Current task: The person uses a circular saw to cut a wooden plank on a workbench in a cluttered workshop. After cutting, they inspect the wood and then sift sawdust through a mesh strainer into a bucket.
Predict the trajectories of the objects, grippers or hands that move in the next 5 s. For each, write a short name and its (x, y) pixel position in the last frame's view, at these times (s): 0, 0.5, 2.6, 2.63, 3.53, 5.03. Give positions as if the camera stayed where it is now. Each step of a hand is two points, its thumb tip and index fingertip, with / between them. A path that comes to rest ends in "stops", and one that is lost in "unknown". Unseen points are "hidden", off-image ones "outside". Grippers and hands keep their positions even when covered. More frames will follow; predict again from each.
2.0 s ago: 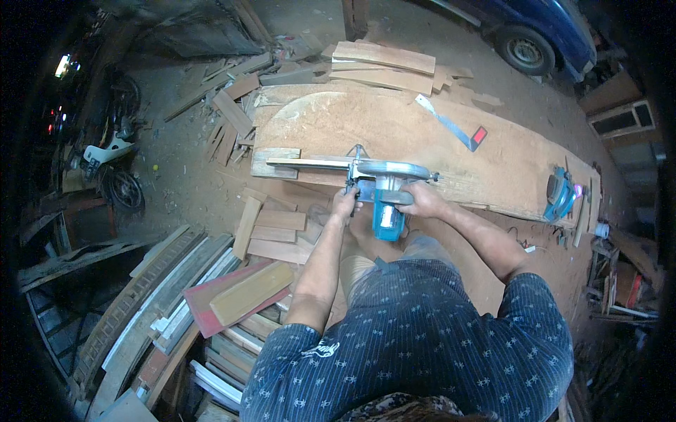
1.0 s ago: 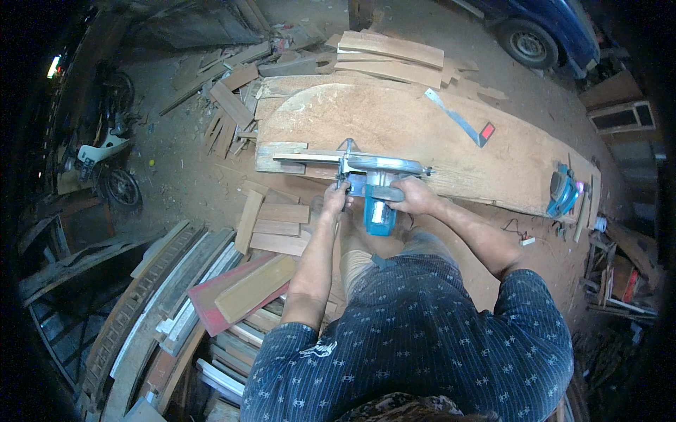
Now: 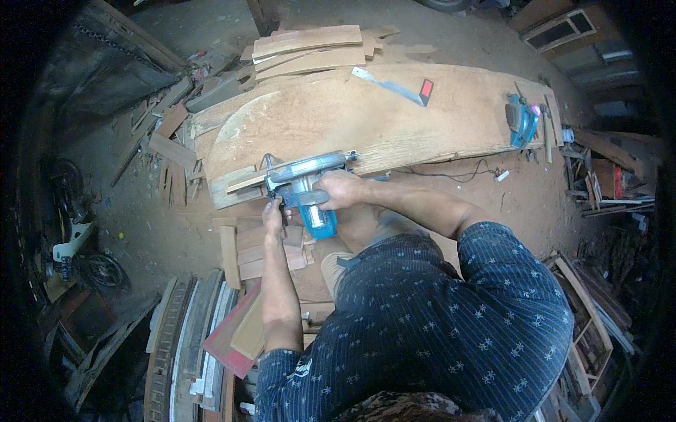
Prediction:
blue circular saw: (309, 188) (305, 190) (261, 203) (261, 204) (391, 183) (486, 183)
wooden plank with dark stripe: (254, 181) (254, 181) (254, 181) (254, 181) (254, 181) (320, 160)
left hand: (279, 197)/(282, 200) (276, 199)/(279, 202) (236, 211)/(240, 213) (235, 212)/(239, 214) (344, 192)/(339, 187) (274, 188)/(267, 180)
right hand: (324, 208)/(324, 195) (319, 209)/(318, 195) (269, 223)/(269, 209) (268, 223)/(268, 210) (415, 224)/(410, 201) (491, 213)/(493, 202)

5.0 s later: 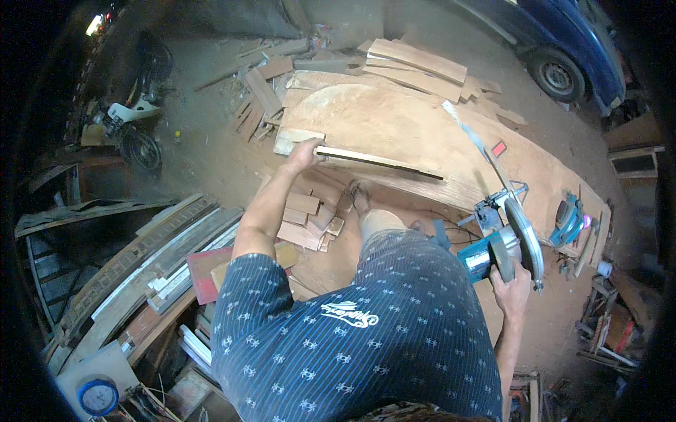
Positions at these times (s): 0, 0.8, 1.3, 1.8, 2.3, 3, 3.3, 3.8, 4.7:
blue circular saw: (505, 237) (465, 203) (458, 203) (448, 195) (439, 191) (399, 177) (377, 169) (344, 165) (309, 157)
wooden plank with dark stripe: (378, 161) (372, 169) (354, 150) stops
left hand: (327, 156)/(326, 147) (316, 151)/(314, 140) (430, 195)/(427, 195) (419, 192)/(417, 195) (412, 187)/(408, 192) (373, 175)/(371, 179) (355, 171)/(352, 174) (324, 167)/(323, 169) (291, 159)/(292, 161)
right hand: (497, 268)/(504, 261) (467, 235)/(476, 229) (464, 228)/(469, 221) (459, 216)/(461, 205) (452, 212)/(454, 200) (410, 196)/(414, 186) (387, 191)/(391, 182) (351, 184)/(356, 175) (306, 175)/(312, 167)

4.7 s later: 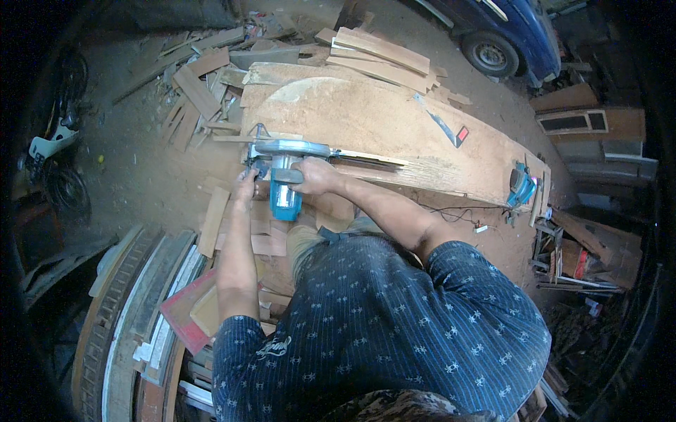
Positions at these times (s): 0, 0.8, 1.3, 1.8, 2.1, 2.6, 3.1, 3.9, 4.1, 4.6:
blue circular saw: (286, 167) (428, 146) (517, 154) (497, 153) stops
wooden plank with dark stripe: (359, 156) (359, 156) (375, 166) (370, 160) (415, 166) (395, 155) (377, 155) (339, 123) (344, 125) (366, 119)
thin wooden offcut: hidden hidden hidden hidden hidden hidden (307, 125) (204, 86) (196, 84) (196, 84)
left hand: (256, 169)/(256, 171) (298, 194)/(298, 195) (371, 157)/(363, 169) (380, 154)/(372, 161) (406, 167)/(405, 170) (396, 173)/(395, 173) (331, 137)/(302, 137) (393, 122)/(373, 119) (432, 112)/(409, 100) (471, 146)/(471, 136)
right hand: (294, 188)/(296, 177) (446, 157)/(443, 146) (496, 146)/(497, 143) (453, 175)/(451, 168) (409, 164)/(396, 170) (415, 152)/(400, 167) (419, 167)/(410, 166) (435, 168)/(417, 154) (422, 159)/(410, 148) (424, 135)/(419, 130)

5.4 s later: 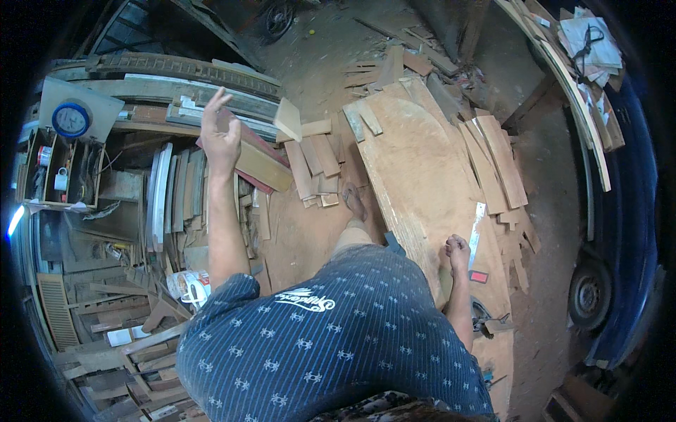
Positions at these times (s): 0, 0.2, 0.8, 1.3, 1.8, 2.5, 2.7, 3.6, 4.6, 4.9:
wooden plank with dark stripe: (287, 119) (321, 136) stops
pale wooden plank: (504, 160) (504, 160) (504, 160) (507, 159) (500, 156) (456, 189) (454, 201) (450, 145) (412, 150) (396, 152)
left hand: (234, 119)/(232, 96) (234, 118)/(228, 94) (317, 220)/(315, 220) (280, 233)/(280, 232) (297, 242)/(296, 237) (419, 166)/(424, 182) (453, 174)/(454, 187) (440, 191)/(441, 182) (417, 155)/(414, 149) (396, 140)/(403, 147)
right hand: (450, 237)/(451, 235) (446, 233)/(447, 231) (440, 241)/(440, 240) (498, 196)/(517, 191) (497, 186)/(500, 183) (469, 190)/(455, 187) (469, 200)/(459, 192) (428, 215)/(446, 193) (444, 236)/(439, 233) (438, 304)/(445, 302)

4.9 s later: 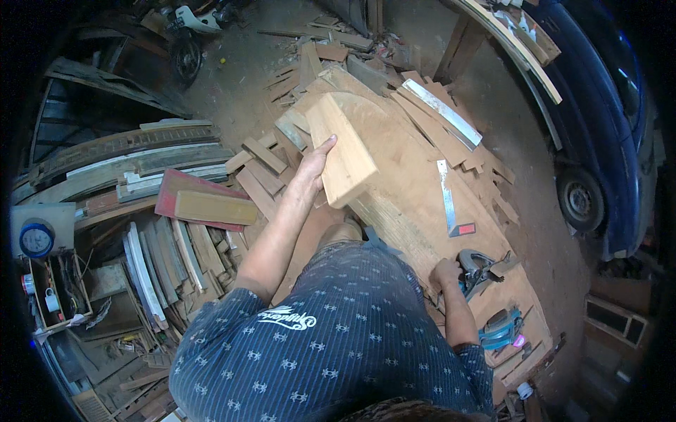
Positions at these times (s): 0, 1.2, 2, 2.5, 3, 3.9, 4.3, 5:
pale wooden plank: (340, 148) (362, 194) (360, 173) (361, 175) (365, 174) (362, 200) (318, 101) (277, 115)
blue electric planer: (500, 330) (500, 330) (501, 338) (405, 271) (383, 248) (402, 286) (405, 281) (393, 268)
left hand: (335, 137)/(345, 141) (357, 202)/(349, 197) (350, 177)/(341, 178) (342, 143)/(333, 134) (340, 139)/(334, 129) (329, 160)/(328, 164) (252, 109)/(261, 114) (279, 122)/(275, 123)
right hand: (439, 270)/(445, 265) (501, 336)/(513, 334) (498, 354)/(502, 350) (428, 289)/(421, 287) (392, 265)/(393, 262) (412, 301)/(408, 297) (415, 291)/(411, 296) (407, 274)/(401, 282)

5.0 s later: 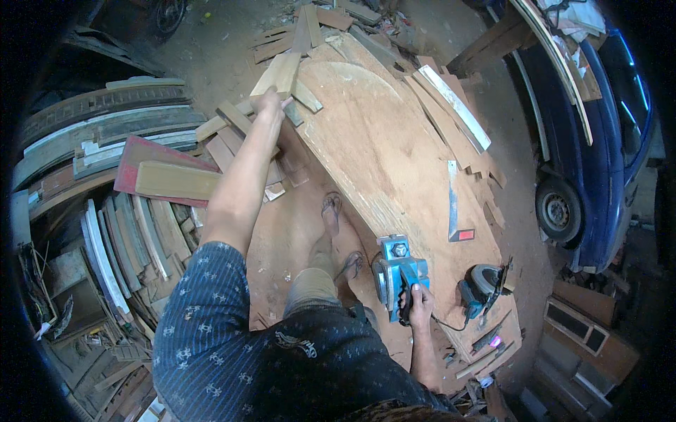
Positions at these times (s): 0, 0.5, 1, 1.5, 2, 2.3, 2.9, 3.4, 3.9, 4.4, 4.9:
pale wooden plank: (277, 78) (227, 24) (252, 70) (267, 38) (315, 159) (297, 190) (227, 214) (260, 215) (312, 194) (365, 172) (468, 176)
blue electric planer: (400, 277) (411, 284) (408, 286) (413, 287) (419, 284) (428, 267) stops
metal try square with red handle: (453, 206) (453, 206) (453, 206) (453, 206) (453, 206) (453, 206) (453, 209) (487, 239) (477, 241) stops
left hand: (278, 87)/(272, 87) (237, 40)/(221, 40) (235, 72)/(226, 67) (180, 32)/(180, 28) (283, 90)/(283, 81) (266, 157)/(258, 136) (189, 208)/(178, 197) (216, 205)/(204, 190) (246, 180)/(231, 157) (248, 296)/(241, 292) (259, 293)/(248, 287)
right hand: (416, 286)/(407, 292) (426, 291)/(417, 299) (425, 293)/(414, 300) (428, 293)/(418, 300) (427, 293)/(424, 294) (432, 279)/(433, 277) (458, 237)/(469, 227) (444, 235)/(456, 228) (360, 224)/(362, 208) (392, 195)/(399, 188) (455, 202)/(460, 200)

